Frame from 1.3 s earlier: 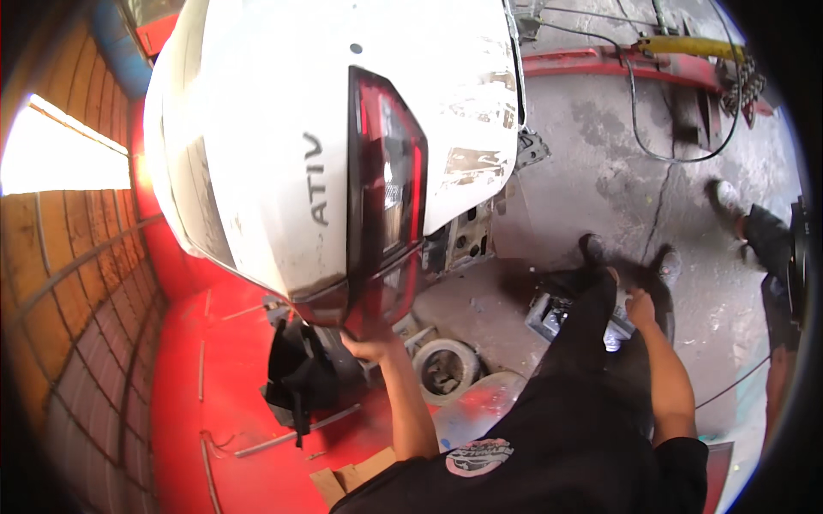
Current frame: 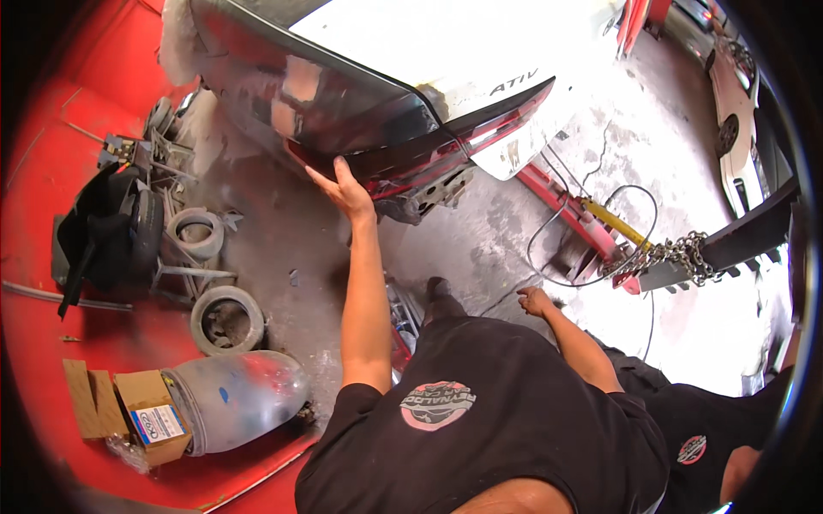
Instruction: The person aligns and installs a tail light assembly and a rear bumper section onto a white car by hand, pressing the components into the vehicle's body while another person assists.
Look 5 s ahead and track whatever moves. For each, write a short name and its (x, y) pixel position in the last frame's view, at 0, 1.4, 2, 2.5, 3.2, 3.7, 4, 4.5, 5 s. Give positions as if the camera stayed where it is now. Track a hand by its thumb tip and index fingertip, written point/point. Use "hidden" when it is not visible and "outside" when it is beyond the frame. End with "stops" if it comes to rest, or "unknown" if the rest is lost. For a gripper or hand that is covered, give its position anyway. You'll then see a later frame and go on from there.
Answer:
left hand: (337, 156)/(307, 164) (306, 149)/(315, 150) (309, 149)/(315, 153) (306, 150)/(311, 155) (322, 158)/(326, 164) (328, 156)/(326, 152) (327, 157)/(329, 152) (329, 159)/(332, 155) (322, 158)/(335, 159)
right hand: (520, 296)/(517, 289) (465, 143)/(443, 144) (469, 144)/(446, 147) (525, 162)/(507, 165) (517, 158)/(505, 158) stops

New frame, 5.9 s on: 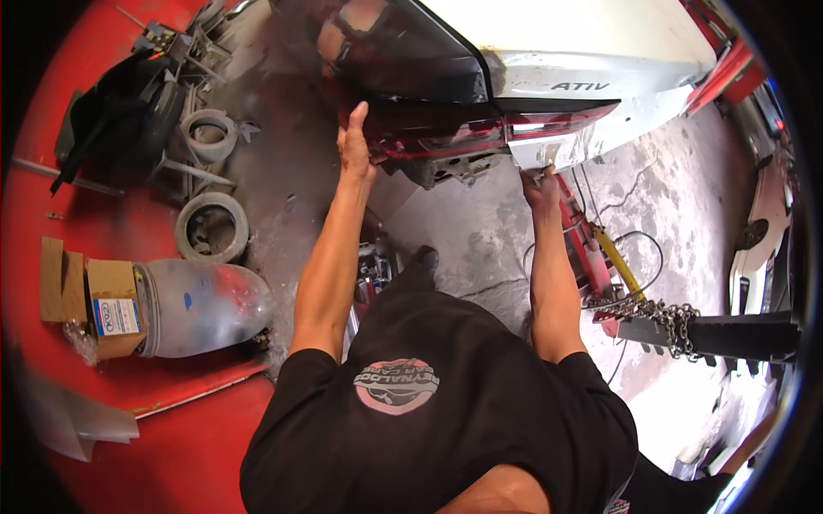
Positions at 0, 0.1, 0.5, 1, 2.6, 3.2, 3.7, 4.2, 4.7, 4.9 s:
left hand: (364, 103)/(358, 96) (365, 104)/(362, 98) (361, 106)/(359, 97) (355, 112)/(364, 107) (350, 110)/(363, 109) (350, 102)/(363, 107) (352, 100)/(344, 93) (356, 100)/(337, 94) (358, 100)/(341, 87) (349, 104)/(331, 94)

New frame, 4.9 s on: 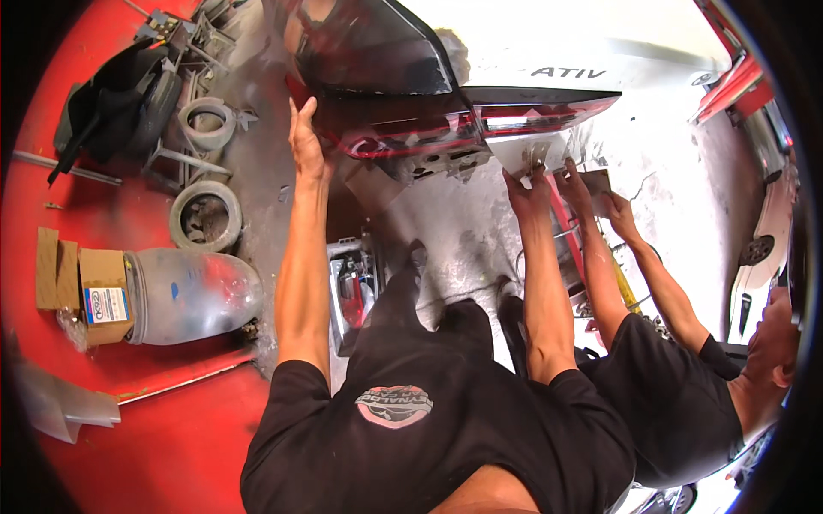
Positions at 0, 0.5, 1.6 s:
white ATIV trunk lid: (570, 46) (584, 46) (589, 38)
left hand: (314, 96)/(303, 84) (340, 137)/(361, 121) (429, 139)/(439, 107)

